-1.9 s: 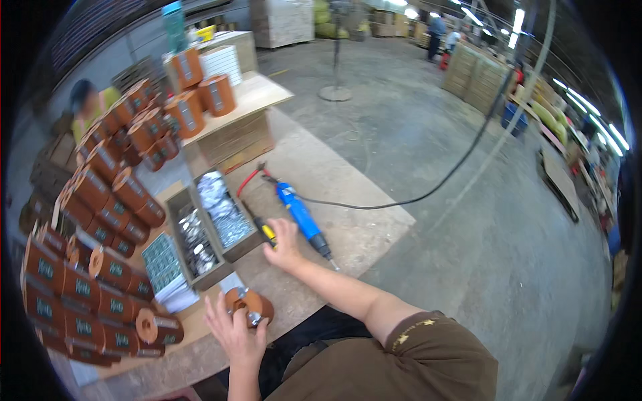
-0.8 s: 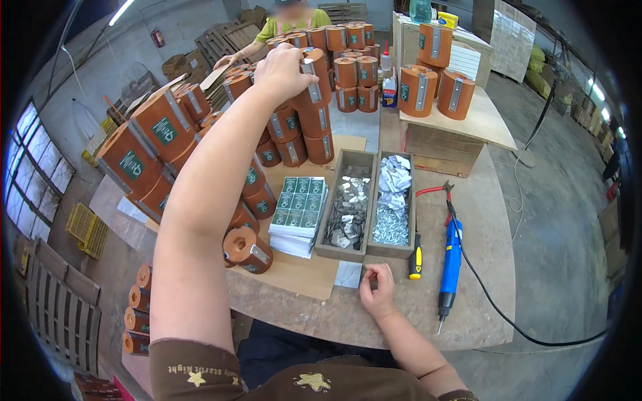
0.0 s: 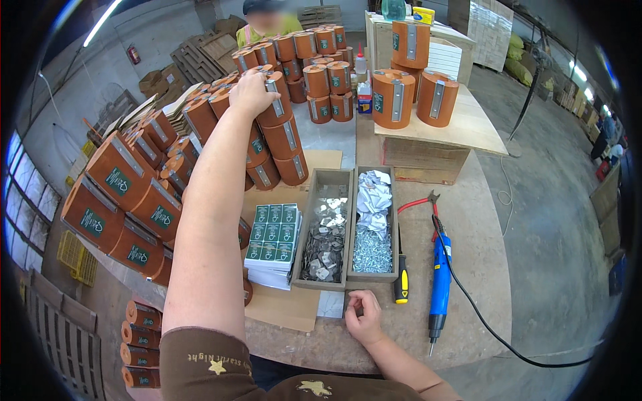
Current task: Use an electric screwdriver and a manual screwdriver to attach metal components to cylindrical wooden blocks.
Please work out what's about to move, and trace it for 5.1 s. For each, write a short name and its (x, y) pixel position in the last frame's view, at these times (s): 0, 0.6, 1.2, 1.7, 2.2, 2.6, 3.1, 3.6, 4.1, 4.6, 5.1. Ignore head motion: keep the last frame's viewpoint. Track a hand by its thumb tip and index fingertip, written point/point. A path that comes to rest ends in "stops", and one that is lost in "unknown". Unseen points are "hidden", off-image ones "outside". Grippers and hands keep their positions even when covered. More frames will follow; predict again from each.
brown cylindrical wooden block with metal strips: (247, 292) (247, 292) (224, 287) (239, 298) (346, 339) (339, 339) (336, 351) stops
blue corded electric screwdriver: (439, 284) (439, 284) (439, 284) (439, 284) (442, 275) (451, 287) (435, 310) (434, 309) (433, 312) (433, 309) (483, 375)
left hand: (277, 95)/(262, 79) (146, 158)/(126, 123) (239, 306)/(221, 293) (255, 312)/(236, 309) (352, 359)/(338, 351) (340, 365)/(332, 340) (377, 254)/(379, 243) (381, 244)/(380, 238) (376, 242)/(378, 241) (370, 254)/(374, 249) (334, 365)/(335, 362)
right hand: (353, 305)/(353, 295) (357, 301)/(356, 292) (365, 303)/(364, 294) (416, 318)/(419, 311) (432, 277)/(455, 265) (443, 288)/(445, 275) (442, 305)/(425, 293) (440, 301)/(425, 292) (439, 305)/(424, 295) (438, 306)/(424, 292) (513, 370)/(518, 322)

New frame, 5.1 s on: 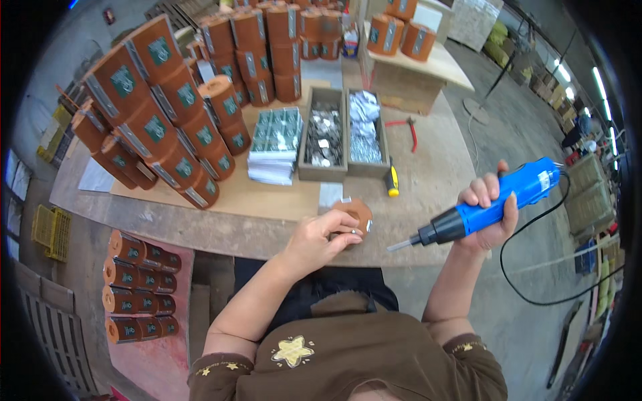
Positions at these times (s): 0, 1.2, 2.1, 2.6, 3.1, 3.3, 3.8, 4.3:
blue corded electric screwdriver: (492, 204) (484, 243) (513, 241) (505, 244) (491, 249) (490, 251) (484, 246) (477, 240)
small silver screw: (356, 232) (360, 271) (400, 248) (394, 254) (379, 260) (378, 262) (373, 255) (368, 249)
small shiny metal plate: hidden hidden hidden (327, 133) (336, 174) (340, 193) (349, 242) (352, 245)
left hand: (354, 232)/(355, 227) (358, 273)/(356, 270) (319, 150)/(323, 148) (322, 143)/(325, 137) (331, 224)/(334, 224) (332, 239)/(336, 227) (347, 254)/(352, 237) (348, 254)/(350, 242)
right hand: (514, 201)/(502, 162) (486, 268)/(499, 198) (523, 256)/(533, 210) (521, 256)/(529, 208) (513, 259)/(521, 206) (512, 261)/(519, 208) unknown

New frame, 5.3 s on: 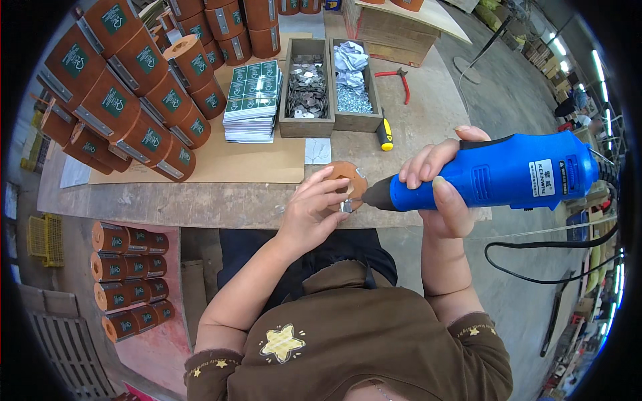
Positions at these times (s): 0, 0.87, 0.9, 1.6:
blue corded electric screwdriver: (483, 176) (471, 134) (471, 134) (464, 173)
right hand: (437, 182)/(467, 118) (377, 171)/(402, 105) (377, 169)/(401, 105) (404, 196)/(437, 112)

